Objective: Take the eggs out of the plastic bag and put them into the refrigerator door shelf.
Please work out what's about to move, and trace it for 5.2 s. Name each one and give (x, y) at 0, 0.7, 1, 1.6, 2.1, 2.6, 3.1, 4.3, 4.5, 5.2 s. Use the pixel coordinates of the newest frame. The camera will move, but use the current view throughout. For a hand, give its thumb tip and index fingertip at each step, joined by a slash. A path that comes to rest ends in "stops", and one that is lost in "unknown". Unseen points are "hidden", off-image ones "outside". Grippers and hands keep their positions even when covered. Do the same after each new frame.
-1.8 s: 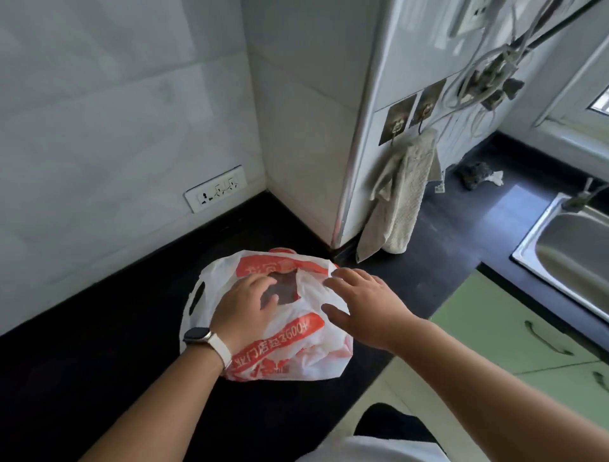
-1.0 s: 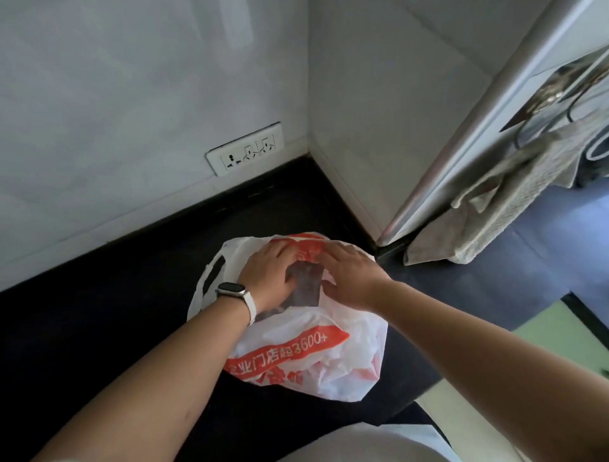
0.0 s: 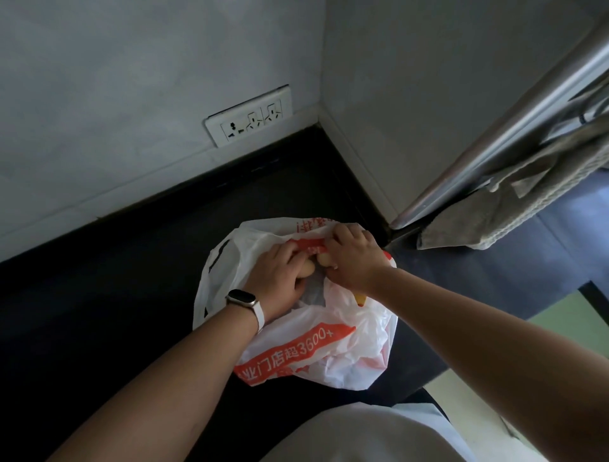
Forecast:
white plastic bag with red print: (297, 314) (300, 321) (303, 322) (332, 341) (332, 341) (332, 341) (332, 341) hidden hidden hidden
light brown egg: (305, 269) (308, 274) (309, 271) (306, 287) (331, 318) (340, 403) outside hidden hidden hidden
light brown egg: (324, 258) (333, 264) (353, 259) (381, 293) (406, 298) (390, 324) outside hidden hidden hidden
left hand: (308, 278)/(309, 256) (312, 281)/(314, 264) (312, 280)/(311, 270) (322, 295)/(314, 281) (353, 318)/(345, 306) (363, 388)/(348, 380) outside unknown
right hand: (323, 266)/(321, 239) (326, 267)/(320, 248) (344, 268)/(344, 247) (366, 298)/(371, 283) (387, 310)/(393, 293) (381, 340)/(375, 323) outside unknown

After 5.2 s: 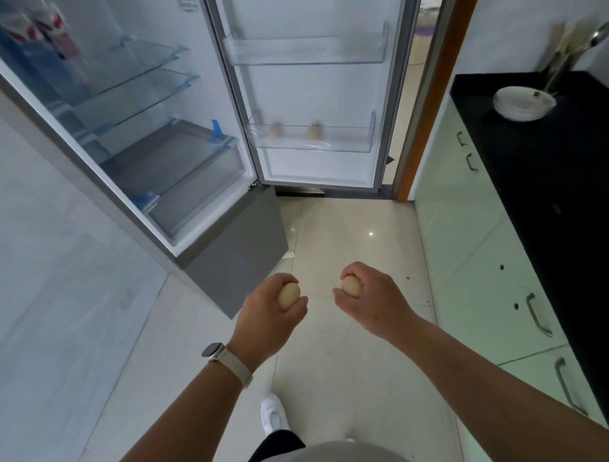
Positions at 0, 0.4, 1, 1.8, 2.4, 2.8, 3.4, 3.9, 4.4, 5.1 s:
light brown egg: (288, 295) (264, 229) (257, 176) (292, 117) (301, 123) (299, 139) (299, 146) (296, 131) stops
light brown egg: (351, 285) (311, 221) (297, 170) (334, 112) (330, 124) (329, 131) (329, 137) (333, 129) stops
left hand: (304, 299)/(299, 288) (268, 224)/(264, 216) (256, 168)/(253, 160) (299, 105)/(297, 97) (303, 109)/(298, 119) (301, 129)/(303, 127) (299, 138)/(302, 134) (299, 123)/(303, 115) (303, 115)/(309, 108) (295, 141)/(304, 140)
right hand: (336, 292)/(344, 284) (292, 220)/(298, 214) (279, 166)/(284, 161) (323, 107)/(326, 104) (328, 116)/(330, 123) (323, 126)/(328, 127) (324, 133)/(329, 131) (332, 122)/(336, 123) (327, 114)/(330, 113) (310, 148)/(322, 149)

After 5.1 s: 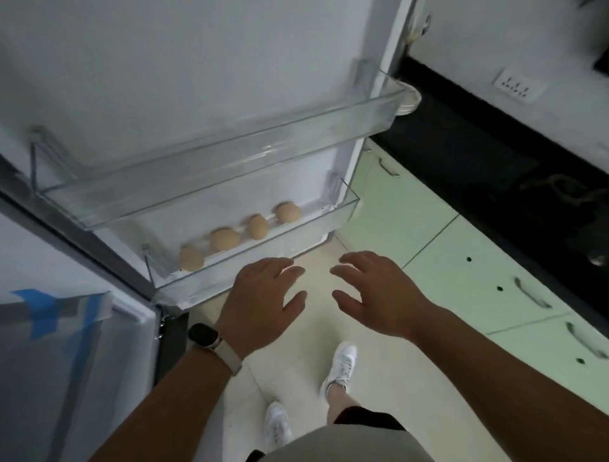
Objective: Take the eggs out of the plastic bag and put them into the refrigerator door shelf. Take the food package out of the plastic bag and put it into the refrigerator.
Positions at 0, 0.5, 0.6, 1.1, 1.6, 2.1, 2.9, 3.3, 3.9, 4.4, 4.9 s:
left hand: (301, 293)/(298, 274) (434, 333)/(426, 308) (492, 353)/(482, 325) outside outside outside outside outside outside outside outside
right hand: (337, 295)/(337, 276) (472, 347)/(467, 323) (538, 373)/(526, 345) outside outside outside outside outside outside outside outside

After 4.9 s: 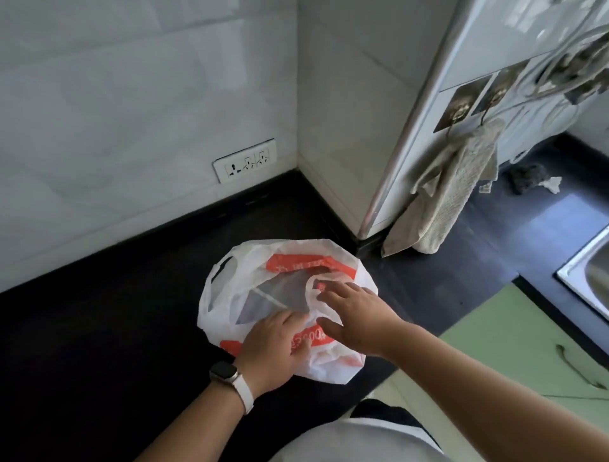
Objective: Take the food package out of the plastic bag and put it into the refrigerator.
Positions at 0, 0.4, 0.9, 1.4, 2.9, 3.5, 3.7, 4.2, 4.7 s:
white plastic bag with red print: (285, 300) (288, 307) (302, 301) (306, 301) (311, 322) (332, 327) stops
red and yellow food package: hidden (336, 292) (336, 292) (345, 291) (281, 280) (280, 287) (289, 294) (338, 306) outside
left hand: (309, 335)/(311, 314) (314, 355)/(313, 346) (302, 314)/(307, 316) (326, 318)/(327, 314) (267, 286)/(267, 286) (272, 282)/(283, 269) (281, 288)/(287, 274) (320, 299)/(304, 288) outside
right hand: (318, 319)/(316, 294) (318, 332)/(315, 311) (339, 324)/(343, 305) (344, 327)/(346, 309) (333, 304)/(333, 283) (290, 284)/(295, 245) (296, 290)/(301, 245) (333, 308)/(319, 264) outside/(294, 424)

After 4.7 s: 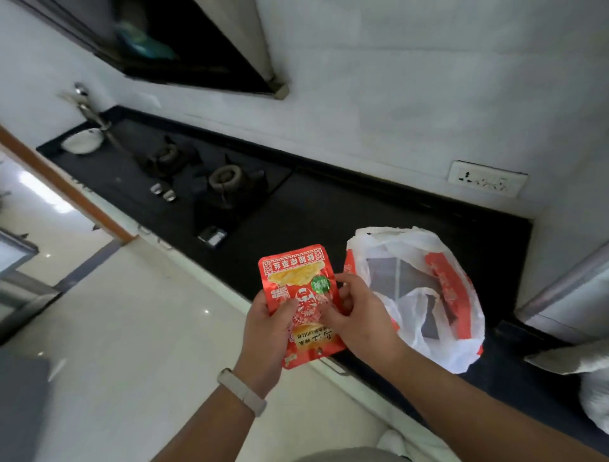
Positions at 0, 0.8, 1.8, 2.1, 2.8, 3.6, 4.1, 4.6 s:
red and yellow food package: (303, 304) outside outside outside outside outside outside outside
left hand: (298, 293)/(297, 282) outside outside outside outside outside outside outside
right hand: (317, 302)/(329, 276) outside outside outside outside outside outside outside

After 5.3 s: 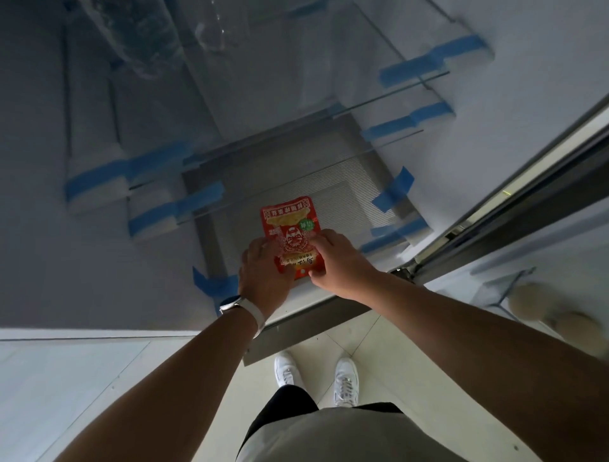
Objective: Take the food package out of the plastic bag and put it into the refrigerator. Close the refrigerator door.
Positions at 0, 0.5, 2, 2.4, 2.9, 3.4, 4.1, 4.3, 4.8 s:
red and yellow food package: (293, 236) (290, 213) (289, 206) (289, 206) (289, 206) (289, 206) hidden hidden hidden
left hand: (290, 265)/(280, 244) (293, 249)/(280, 221) (311, 362)/(302, 304) outside/(302, 435) outside outside unknown
right hand: (308, 273)/(308, 240) (308, 251)/(308, 227) (357, 358)/(356, 303) outside/(369, 459) outside unknown

